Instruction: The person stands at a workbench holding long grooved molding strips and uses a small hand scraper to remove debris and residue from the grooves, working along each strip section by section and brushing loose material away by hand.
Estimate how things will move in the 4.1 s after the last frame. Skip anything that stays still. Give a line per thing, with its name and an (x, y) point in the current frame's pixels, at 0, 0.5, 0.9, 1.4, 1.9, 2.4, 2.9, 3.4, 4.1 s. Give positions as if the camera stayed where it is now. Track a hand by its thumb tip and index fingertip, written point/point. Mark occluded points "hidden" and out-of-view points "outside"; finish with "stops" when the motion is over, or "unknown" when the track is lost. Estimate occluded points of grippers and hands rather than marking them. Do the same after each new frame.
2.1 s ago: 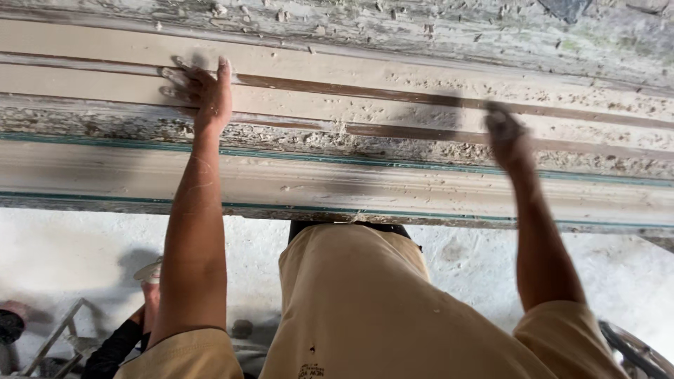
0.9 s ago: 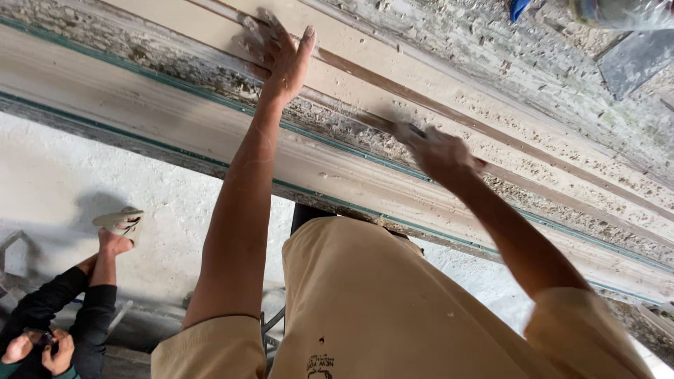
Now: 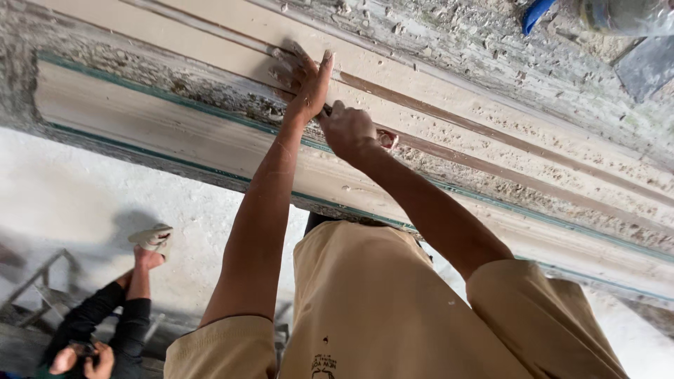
small hand scraper with red handle: (356, 125) (393, 169) (419, 196) (354, 189) (571, 192) outside (622, 159) (636, 162) (664, 169)
left hand: (330, 55)/(303, 48) (327, 64)/(299, 56) (311, 66)/(283, 58) (285, 67)/(254, 54) (452, 124)/(443, 104) (491, 116)/(463, 93) (495, 114)/(465, 93) (500, 115)/(468, 96) (507, 116)/(473, 95)
right hand: (341, 128)/(325, 114) (379, 163)/(362, 142) (396, 175)/(390, 156) (341, 178)/(336, 155) (562, 178)/(559, 159) (642, 192)/(634, 171) (613, 158)/(579, 152) (617, 161)/(587, 154) (626, 160)/(596, 151)

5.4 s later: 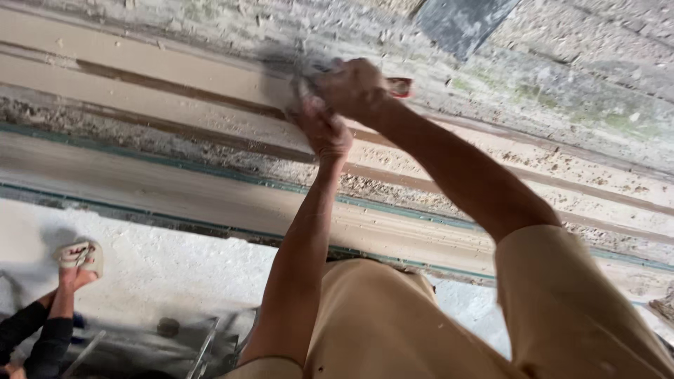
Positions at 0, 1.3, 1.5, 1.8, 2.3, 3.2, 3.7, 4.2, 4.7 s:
small hand scraper with red handle: (358, 80) (511, 135) (572, 160) (530, 143) (425, 111) (396, 101) (367, 89) (348, 89) (333, 82)
left hand: (330, 100)/(303, 78) (324, 93)/(292, 73) (328, 94)/(293, 76) (323, 91)/(288, 73) (328, 90)/(294, 68) (194, 51)/(135, 30) (205, 55)/(150, 41) (206, 58)/(151, 44) (201, 56)/(158, 42)
right hand: (344, 97)/(319, 77) (483, 133)/(455, 125) (519, 156)/(512, 134) (498, 141)/(475, 129) (408, 105)/(377, 93) (355, 100)/(348, 78) (323, 95)/(317, 76) (309, 90)/(298, 70) (298, 83)/(275, 67)

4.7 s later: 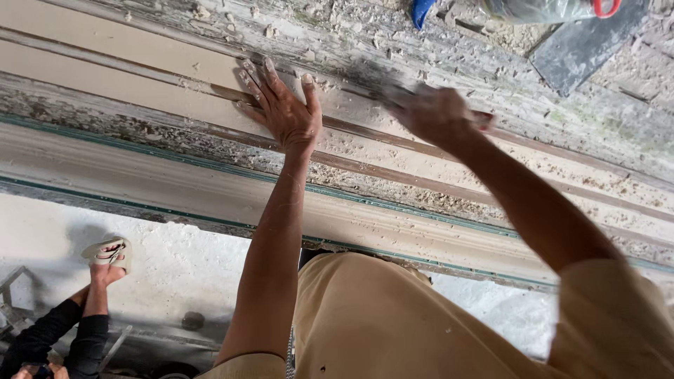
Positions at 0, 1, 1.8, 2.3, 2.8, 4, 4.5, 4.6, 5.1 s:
small hand scraper with red handle: (436, 108) (431, 107) (611, 181) (483, 328) (406, 304) (355, 234) (382, 253) (378, 245) (413, 168)
left hand: (307, 76)/(263, 60) (303, 77)/(267, 60) (290, 86)/(241, 64) (271, 84)/(226, 68) (279, 88)/(230, 64) (321, 164)/(342, 167) (290, 147)/(292, 142) (253, 111)/(254, 119) (165, 43)/(98, 27)
right hand: (400, 106)/(377, 90) (383, 98)/(365, 83) (580, 174)/(584, 152) (495, 302)/(494, 314) (408, 288)/(413, 289) (348, 230)/(343, 227) (381, 244)/(395, 220) (372, 234)/(386, 210) (398, 152)/(388, 127)

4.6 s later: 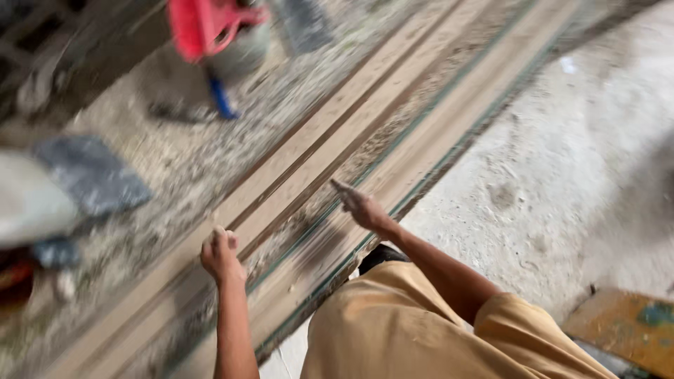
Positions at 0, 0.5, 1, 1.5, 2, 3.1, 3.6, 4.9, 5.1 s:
small hand scraper with red handle: (356, 200) (311, 145) (234, 169) (203, 192) (194, 204) (179, 220) (342, 77) (260, 214) (213, 254)
left hand: (215, 228)/(223, 231) (156, 254)/(127, 282) (164, 249)/(137, 276) (164, 251)/(144, 270) (153, 257)/(137, 272) (156, 261)/(139, 273) (152, 259)/(135, 277) (169, 254)/(159, 267) (159, 265)/(152, 270)
right hand: (341, 199)/(333, 180) (294, 150)/(277, 149) (225, 182)/(214, 188) (195, 204)/(184, 216) (188, 217)/(177, 220) (172, 233)/(171, 234) (330, 89)/(320, 91) (247, 237)/(233, 238) (210, 271)/(201, 269)

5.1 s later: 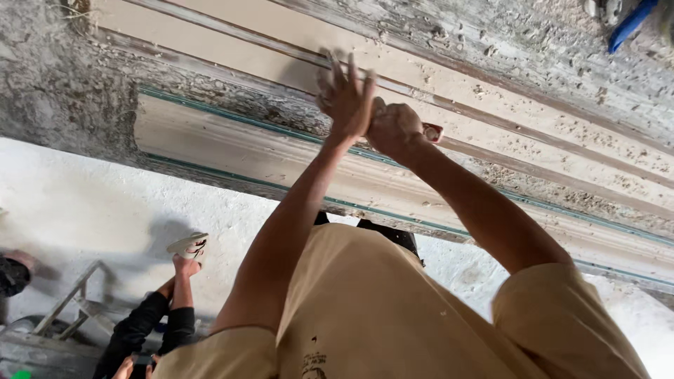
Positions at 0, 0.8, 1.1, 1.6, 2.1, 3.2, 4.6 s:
small hand scraper with red handle: (400, 123) (452, 150) (348, 100) (310, 88) (472, 112) (360, 55) (461, 106)
left hand: (365, 70)/(334, 52) (275, 33)/(238, 12) (268, 29)/(235, 7) (266, 30)/(246, 16) (284, 60)/(226, 19) (277, 54)/(228, 14) (261, 36)/(224, 5)
right hand: (380, 130)/(372, 115) (404, 140)/(396, 121) (334, 106)/(317, 87) (290, 98)/(281, 85) (436, 113)/(428, 95) (336, 64)/(323, 49) (422, 102)/(404, 87)

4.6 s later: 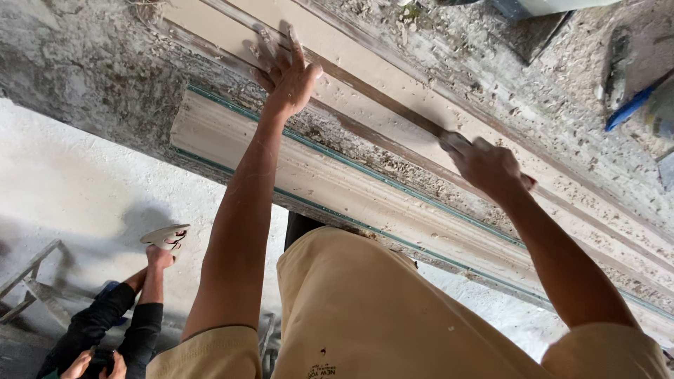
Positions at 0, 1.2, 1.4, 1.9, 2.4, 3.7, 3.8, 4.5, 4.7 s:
small hand scraper with red handle: (485, 161) (535, 167) (500, 134) (518, 135) (501, 121) (421, 73) (377, 47) (340, 26) (438, 109)
left hand: (318, 64)/(287, 28) (337, 48)/(295, 28) (334, 47)/(289, 28) (337, 47)/(293, 29) (335, 48)/(296, 30) outside outside outside outside
right hand: (451, 150)/(437, 133) (500, 152)/(502, 144) (466, 126)/(458, 115) (475, 128)/(470, 109) (452, 114)/(444, 90) (380, 75)/(373, 56) (342, 48)/(338, 32) (311, 11)/(322, 12) (420, 93)/(415, 96)

